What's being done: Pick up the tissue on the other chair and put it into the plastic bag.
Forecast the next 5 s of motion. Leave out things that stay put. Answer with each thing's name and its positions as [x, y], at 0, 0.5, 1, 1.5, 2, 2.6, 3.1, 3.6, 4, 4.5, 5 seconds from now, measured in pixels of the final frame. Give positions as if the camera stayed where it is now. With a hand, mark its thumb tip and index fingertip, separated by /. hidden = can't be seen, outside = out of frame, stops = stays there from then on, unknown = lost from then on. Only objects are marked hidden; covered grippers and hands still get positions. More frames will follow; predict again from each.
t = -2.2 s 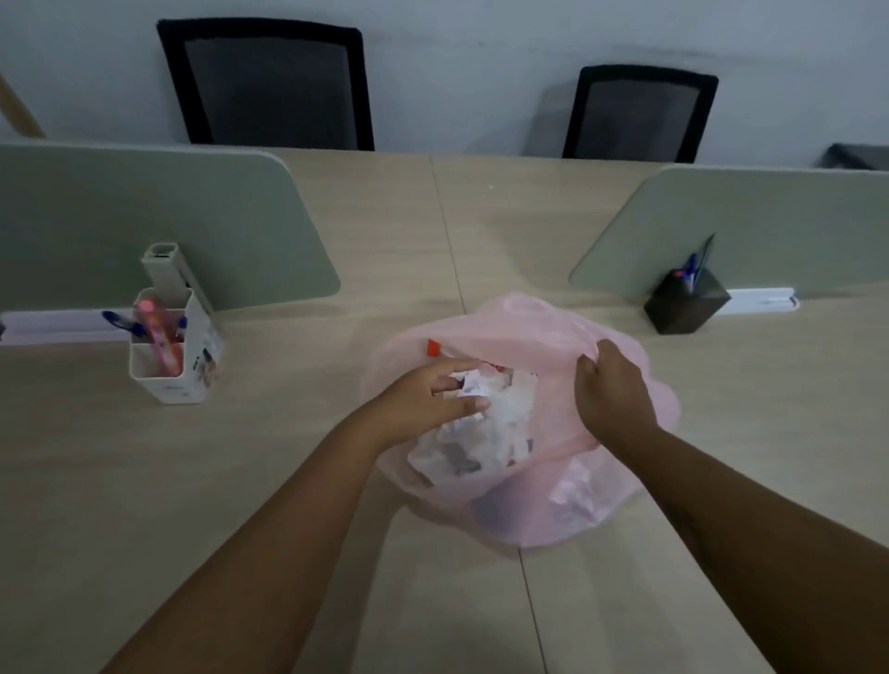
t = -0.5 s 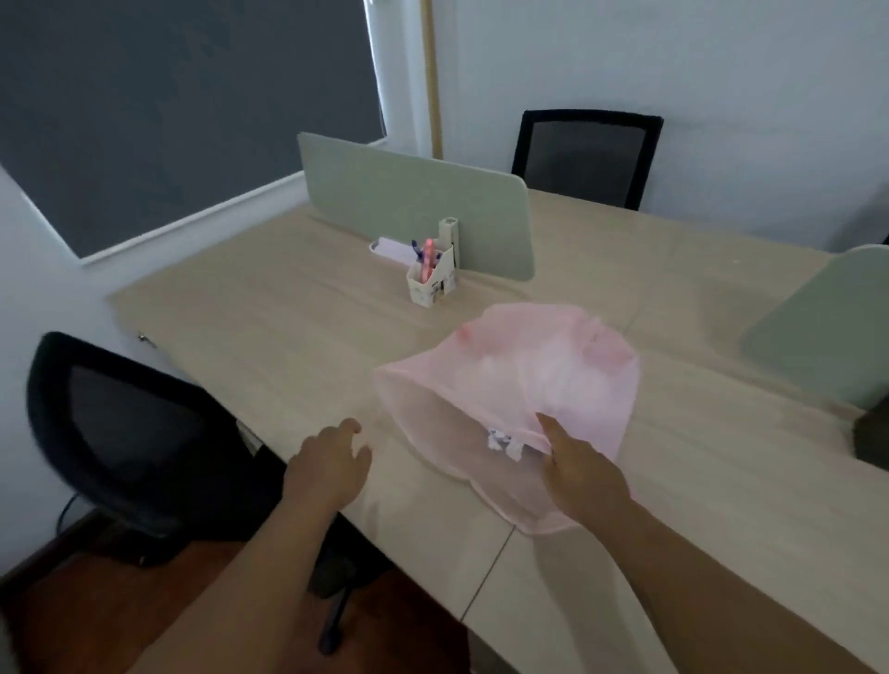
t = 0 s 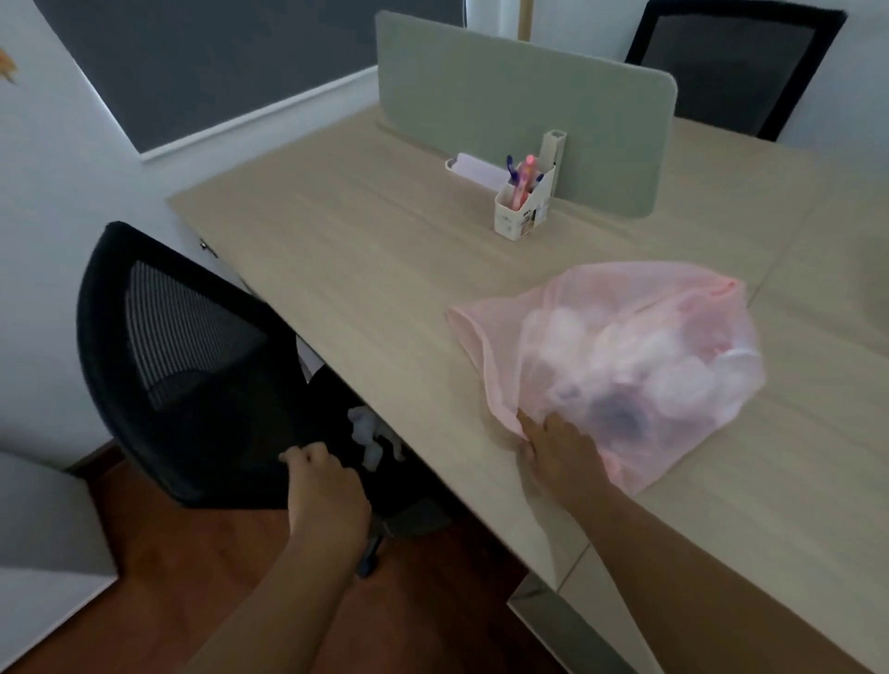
pink plastic bag: [618, 368] [535, 356] [438, 307] [434, 300] [451, 300] [476, 297] [524, 299] [522, 314] [533, 239] [489, 250] [471, 288]
torn white tissue: [372, 435] [372, 435] [372, 435] [343, 476] [340, 455] [356, 335] [492, 320] [437, 327] stops
black mesh office chair: [222, 389] [222, 389] [222, 389] [222, 389] [222, 389] [222, 389] [222, 389] [222, 389] [222, 389] [222, 389] [128, 432]
left hand: [363, 498]/[337, 476] [324, 491]/[311, 451] [368, 491]/[342, 431] [351, 500]/[344, 475] [326, 447]/[323, 436] [337, 313]/[342, 308] [499, 265]/[501, 263] [471, 302]/[442, 278] [403, 154]/[400, 176] [278, 173]/[269, 190] [39, 388]/outside
right hand: [529, 452]/[530, 435] [440, 408]/[444, 399] [398, 359]/[394, 346] [396, 356]/[390, 345] [401, 358]/[396, 343] [486, 295]/[485, 295] [616, 241]/[586, 254] [671, 221]/[636, 238] [752, 109]/[731, 146] [625, 68]/[607, 105] [519, 108]/[516, 136]

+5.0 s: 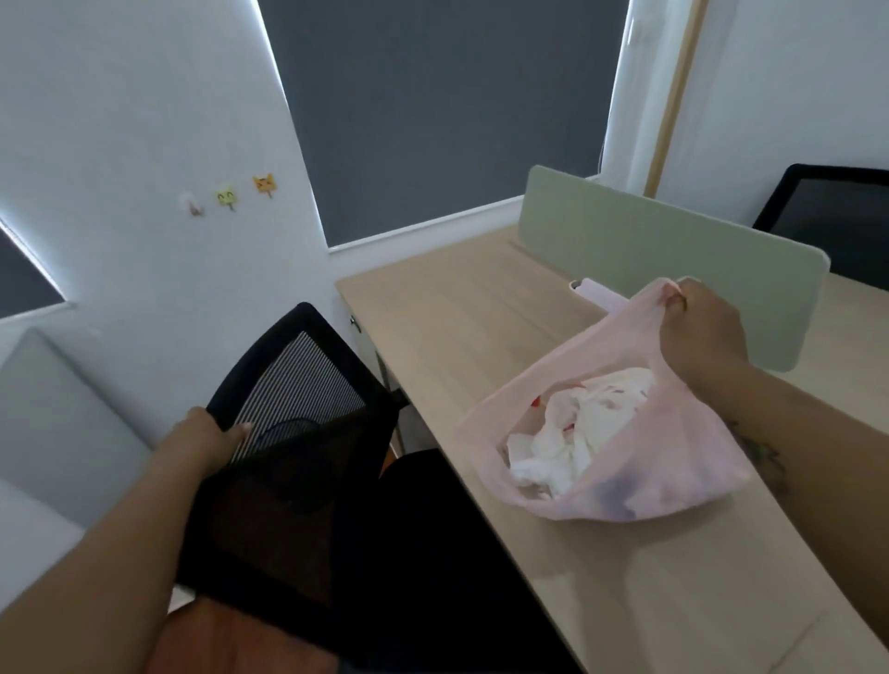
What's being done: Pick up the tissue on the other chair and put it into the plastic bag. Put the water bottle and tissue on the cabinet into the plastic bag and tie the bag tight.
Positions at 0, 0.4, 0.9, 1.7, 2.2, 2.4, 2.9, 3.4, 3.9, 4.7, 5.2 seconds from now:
pink plastic bag: [611, 424] [613, 427] [615, 434] [617, 370] [434, 199] [238, 162] outside outside outside outside outside
black mesh office chair: [299, 479] [327, 484] [396, 490] [347, 378] [347, 378] [347, 378] hidden hidden hidden hidden hidden
left hand: [251, 428]/[198, 429] [279, 444]/[238, 450] [375, 453]/[341, 460] [489, 325]/[490, 331] [233, 80]/[245, 93] outside outside unknown
right hand: [682, 286]/[672, 303] [695, 297]/[691, 311] [703, 307]/[696, 315] [801, 239]/[775, 264] [613, 41]/[613, 86] outside/[402, 44] outside outside outside outside outside

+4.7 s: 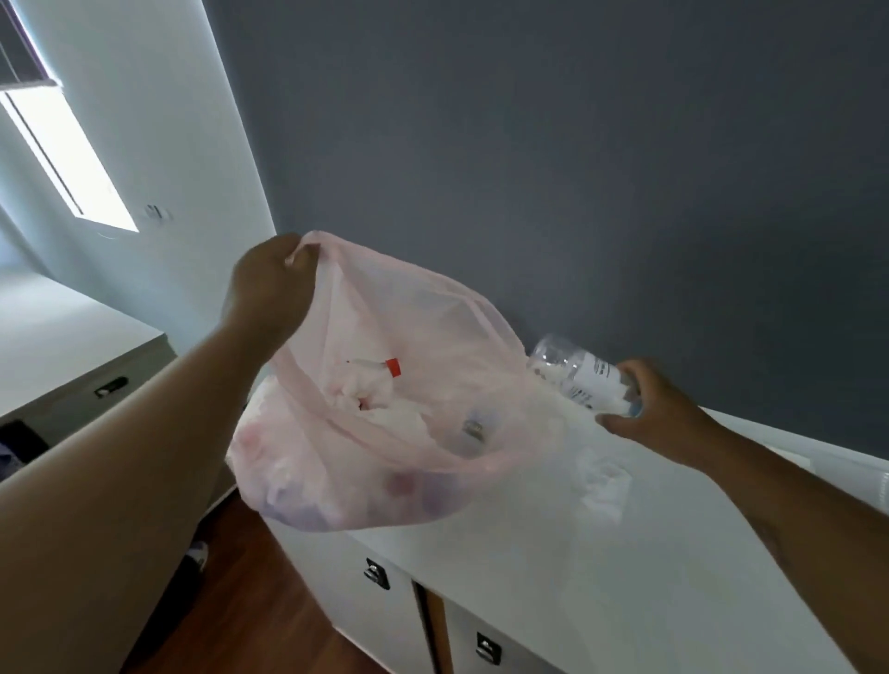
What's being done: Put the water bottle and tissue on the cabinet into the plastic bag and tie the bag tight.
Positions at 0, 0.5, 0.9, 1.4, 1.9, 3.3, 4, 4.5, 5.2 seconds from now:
pink plastic bag: [389, 396] [379, 415] [409, 431] [424, 434] [417, 429] [374, 427] [407, 427] [388, 434] [323, 403]
water bottle with white label: [586, 378] [423, 393] [422, 410] stops
water bottle with dark label: [475, 431] hidden hidden hidden hidden hidden [570, 377] [440, 429] hidden
left hand: [303, 238]/[317, 251] [312, 274]/[328, 289] [365, 298]/[370, 317] [364, 322]/[358, 349] [356, 321]/[351, 346] [242, 310]/[235, 337] [333, 293]/[329, 317] [295, 281]/[305, 312] [110, 276]/[144, 295]
right hand: [596, 420]/[612, 378] [427, 408]/[461, 376] [565, 474]/[589, 426] [538, 411]/[550, 429] [528, 355]/[536, 332] [473, 437]/[474, 390] [574, 371]/[594, 387] [450, 408]/[452, 386] [424, 373]/[422, 354]

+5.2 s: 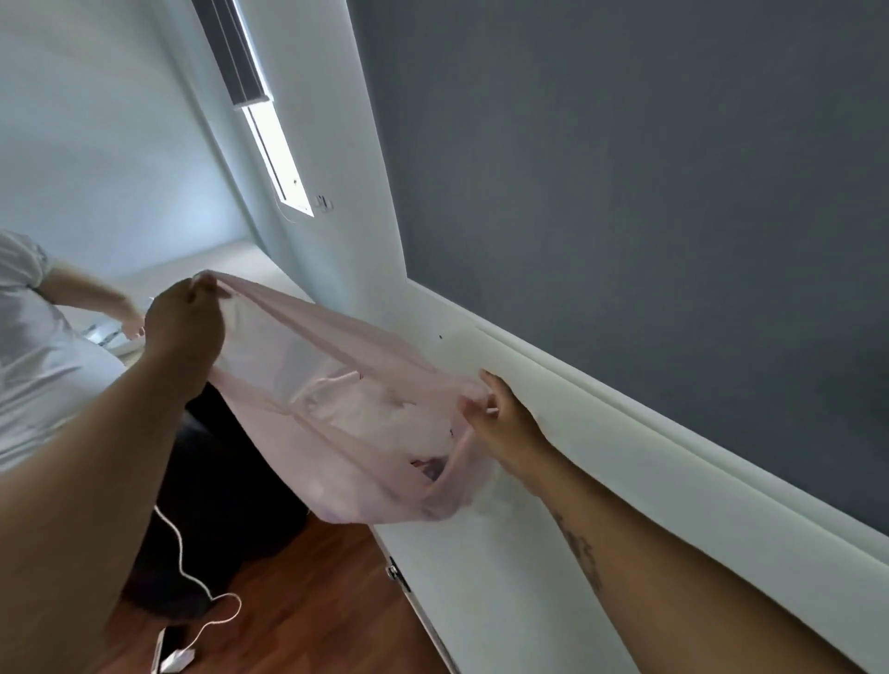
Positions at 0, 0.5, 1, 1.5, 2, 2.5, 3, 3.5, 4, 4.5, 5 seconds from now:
pink plastic bag: [358, 406] [386, 416] [403, 427] [413, 436] [378, 414] [393, 353] [562, 320] [679, 428] [641, 407] [624, 418] [631, 458]
left hand: [202, 275]/[233, 290] [263, 284]/[279, 305] [293, 305]/[304, 324] [344, 292]/[363, 305] [302, 271]/[321, 295] [324, 229]/[309, 225] [414, 232]/[407, 225] [528, 213]/[538, 215] [536, 202]/[537, 209] [579, 222]/[583, 240] [559, 279]/[572, 288]
right hand: [466, 396]/[475, 373] [486, 481]/[505, 410] [509, 488]/[510, 486] [587, 433]/[584, 416] [332, 401]/[366, 350] [568, 282]/[563, 291] outside outside outside outside outside

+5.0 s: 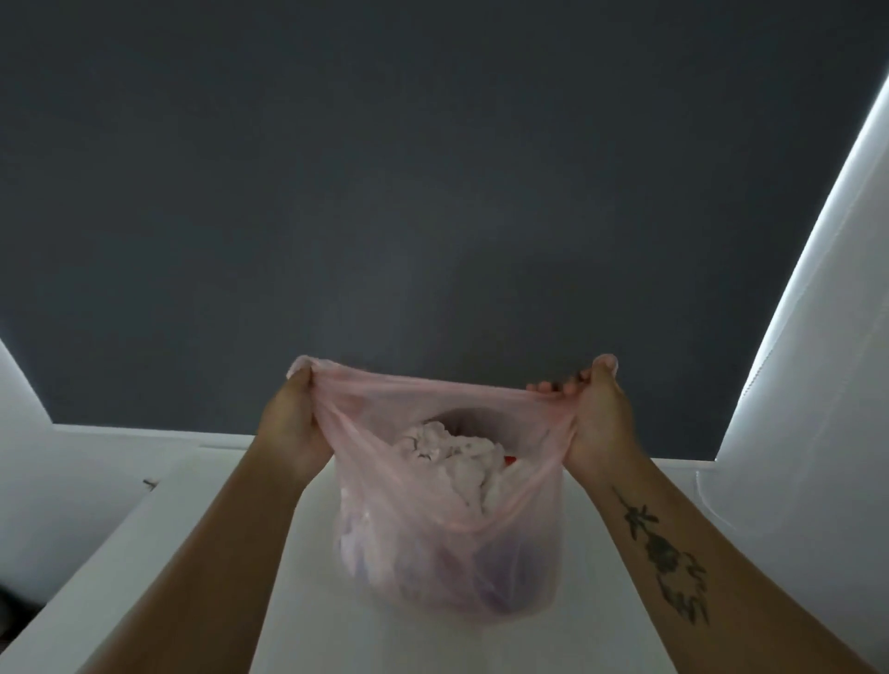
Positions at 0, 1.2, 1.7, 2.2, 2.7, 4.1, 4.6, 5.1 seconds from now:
pink plastic bag: [447, 493] [430, 499] [427, 501] [427, 488] [430, 494] [421, 505] stops
left hand: [316, 363]/[335, 368] [325, 347]/[360, 347] [336, 375]/[357, 368] [347, 366]/[363, 359] [386, 383]/[402, 371] [377, 375]/[421, 402] [445, 413]/[441, 398] [445, 396]/[448, 400]
right hand: [604, 355]/[576, 374] [554, 352]/[518, 374] [554, 379]/[527, 384] [547, 373]/[522, 381] [505, 388]/[486, 386] [495, 404]/[477, 405] [471, 386]/[472, 395] [453, 381]/[440, 397]

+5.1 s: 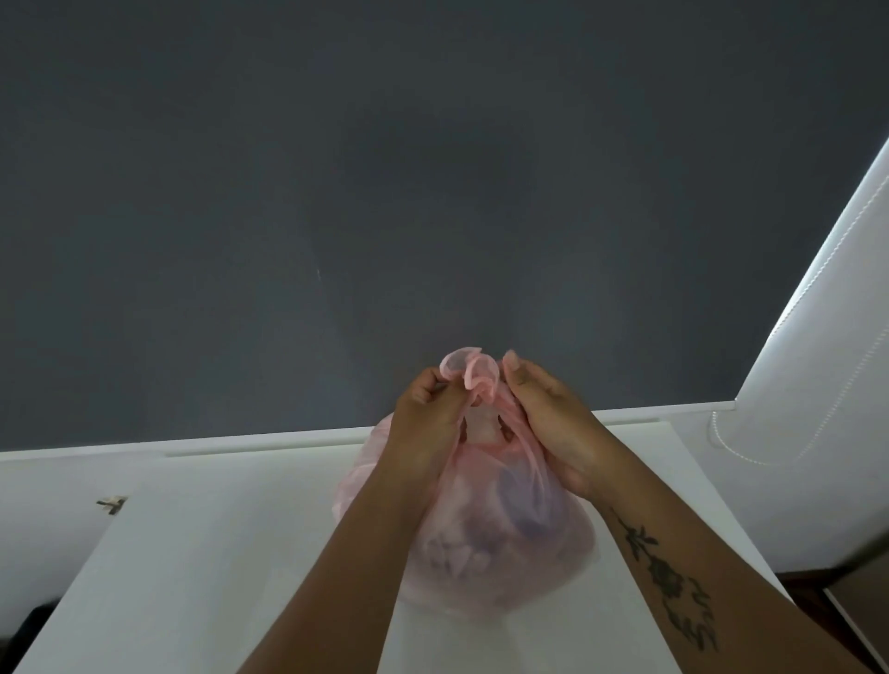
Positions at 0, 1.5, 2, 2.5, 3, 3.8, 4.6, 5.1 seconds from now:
pink plastic bag: [475, 507] [484, 521] [492, 521] [484, 513] [463, 467] [469, 484] outside outside
left hand: [485, 372]/[485, 375] [484, 355]/[469, 383] [465, 390]/[472, 402] [440, 362]/[445, 385] [343, 418]/[348, 433] [402, 480]/[406, 490] outside outside
right hand: [499, 356]/[477, 374] [507, 444]/[494, 445] [498, 445]/[472, 408] [508, 391]/[504, 396] [574, 389]/[576, 392] [483, 481]/[494, 453] outside outside

